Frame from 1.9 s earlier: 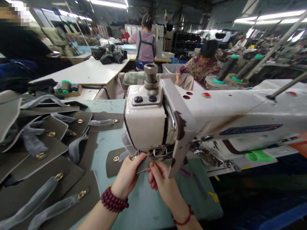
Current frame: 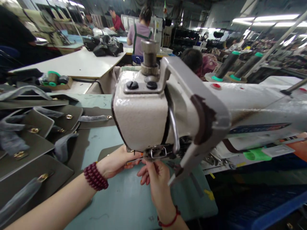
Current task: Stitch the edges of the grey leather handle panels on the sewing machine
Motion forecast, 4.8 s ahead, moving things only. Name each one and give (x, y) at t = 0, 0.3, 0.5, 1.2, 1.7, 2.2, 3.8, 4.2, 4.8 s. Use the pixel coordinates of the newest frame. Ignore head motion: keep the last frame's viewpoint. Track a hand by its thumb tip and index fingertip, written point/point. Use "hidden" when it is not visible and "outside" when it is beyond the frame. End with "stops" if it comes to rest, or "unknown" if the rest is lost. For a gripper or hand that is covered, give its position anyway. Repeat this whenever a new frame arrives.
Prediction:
grey leather panel with wrapped handle: (138, 160) (135, 151) (134, 152) (122, 150) (123, 163) (119, 171) (119, 171) (122, 163) (101, 174)
grey leather panel with wrapped handle: (108, 153) (108, 153) (108, 153) (108, 153) (121, 150) (132, 148) (146, 63) hidden hidden
pink thread snips: (179, 171) (179, 171) (179, 171) (179, 171) (173, 169) (180, 168) (178, 173) (175, 164) (184, 170)
left hand: (142, 155)/(138, 155) (143, 153)/(139, 157) (143, 154)/(138, 158) (145, 157)/(146, 168) (152, 173)/(156, 181) (135, 143)/(130, 144) (114, 121)/(120, 111) (127, 195)/(122, 175) (135, 170)/(140, 155)
right hand: (149, 156)/(140, 164) (149, 159)/(142, 165) (150, 161)/(143, 167) (156, 165)/(150, 170) (177, 168)/(173, 168) (190, 175)/(184, 171) (180, 175)/(177, 176) (176, 168)/(173, 162) (149, 167)/(146, 180)

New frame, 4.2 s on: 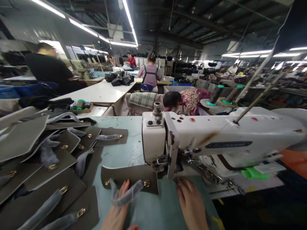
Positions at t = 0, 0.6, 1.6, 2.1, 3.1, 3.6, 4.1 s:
grey leather panel with wrapped handle: (130, 180) (113, 187) (116, 182) (120, 183) (117, 184) (119, 184) (118, 170)
pink thread snips: (177, 182) (185, 187) stops
left hand: (133, 216)/(130, 190) (141, 186)/(147, 171) (145, 179)/(143, 172) (145, 180)/(141, 174) (148, 176)/(149, 171) unknown
right hand: (180, 186)/(177, 181) (154, 181)/(151, 195) (156, 173)/(151, 184) (164, 184)/(154, 193) (155, 182)/(150, 198) (156, 175)/(149, 190) (154, 171)/(150, 187)

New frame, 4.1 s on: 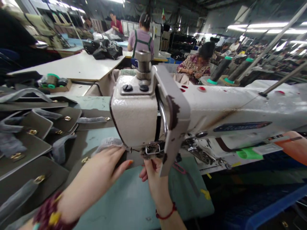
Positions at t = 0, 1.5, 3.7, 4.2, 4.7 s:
grey leather panel with wrapped handle: (103, 157) (115, 159) (119, 199) (140, 200) (143, 209)
right hand: (145, 155)/(142, 170) (146, 156)/(144, 168) (139, 160)/(141, 174) (144, 168)/(150, 180) (148, 190)/(148, 204)

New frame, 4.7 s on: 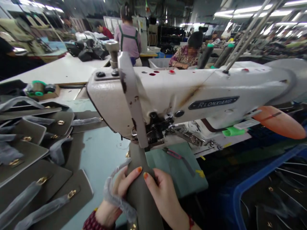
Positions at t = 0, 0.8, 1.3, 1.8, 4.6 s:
grey leather panel with wrapped handle: (141, 188) (139, 180) (137, 170) (133, 164) (126, 156)
right hand: (145, 172)/(146, 185) (144, 162)/(144, 172) (142, 149)/(141, 160) (142, 147)/(142, 157) (143, 150)/(140, 158)

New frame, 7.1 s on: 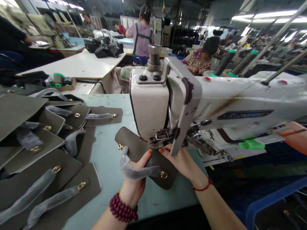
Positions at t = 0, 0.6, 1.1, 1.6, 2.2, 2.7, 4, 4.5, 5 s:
grey leather panel with wrapped handle: (145, 158) (147, 158) (148, 155) (141, 158) (143, 157) (141, 157) (132, 147) (130, 150) (126, 150)
right hand: (161, 149)/(160, 157) (160, 148)/(161, 159) (157, 148)/(156, 159) (153, 157)/(152, 169) (152, 166)/(155, 177) (155, 166)/(157, 179) (150, 158)/(148, 167) (156, 156)/(154, 165) (147, 148)/(149, 162)

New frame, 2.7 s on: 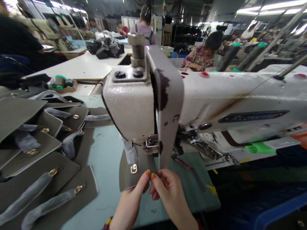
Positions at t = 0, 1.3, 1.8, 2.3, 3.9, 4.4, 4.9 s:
grey leather panel with wrapped handle: (138, 161) (128, 151) (126, 153) (121, 154) (107, 159) (116, 159) (120, 156)
right hand: (151, 172)/(153, 185) (147, 163)/(144, 172) (153, 161)/(152, 170) (144, 152)/(146, 167) (152, 158)/(147, 172) (150, 152)/(143, 164) (149, 149)/(144, 162)

